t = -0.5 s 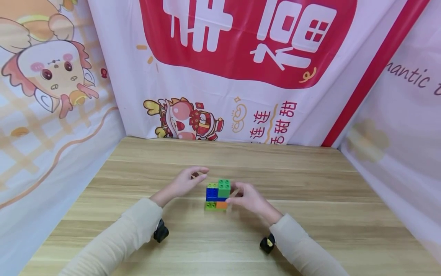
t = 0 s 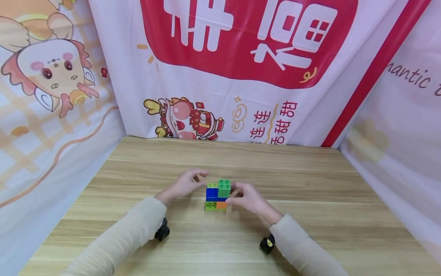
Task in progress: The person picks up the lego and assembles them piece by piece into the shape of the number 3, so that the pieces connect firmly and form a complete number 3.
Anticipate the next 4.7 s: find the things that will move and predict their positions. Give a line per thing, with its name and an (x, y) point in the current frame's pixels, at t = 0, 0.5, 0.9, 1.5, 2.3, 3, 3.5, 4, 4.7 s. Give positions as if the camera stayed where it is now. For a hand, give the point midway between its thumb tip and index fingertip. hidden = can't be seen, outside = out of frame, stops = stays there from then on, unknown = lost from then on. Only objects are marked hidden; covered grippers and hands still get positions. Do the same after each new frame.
flat lime green lego plate: (214, 186) (214, 186) (214, 186) (214, 186) (213, 185) (211, 185) (211, 184) (210, 183) (207, 177)

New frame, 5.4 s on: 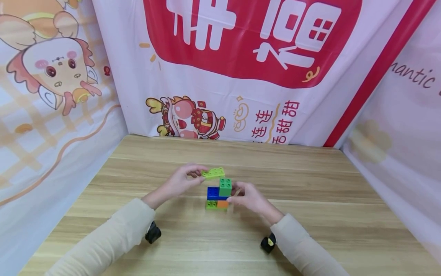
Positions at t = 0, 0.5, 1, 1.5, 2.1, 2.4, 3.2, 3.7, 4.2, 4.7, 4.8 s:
flat lime green lego plate: (213, 173) (219, 179) stops
left hand: (204, 175) (210, 181) (212, 183) (213, 184) stops

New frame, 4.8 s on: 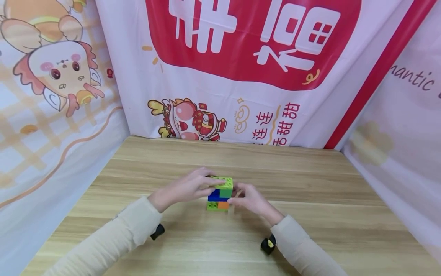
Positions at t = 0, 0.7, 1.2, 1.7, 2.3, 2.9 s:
flat lime green lego plate: (221, 182) (220, 182) (220, 183) (220, 181) (220, 171) (220, 165)
green, blue and orange lego stack: (220, 198) (220, 198) (220, 198) (220, 196) (220, 191) (219, 185)
left hand: (217, 185) (208, 184) (206, 195) (207, 194) (207, 186) (208, 181)
right hand: (224, 195) (224, 195) (224, 196) (224, 195) (224, 188) (223, 185)

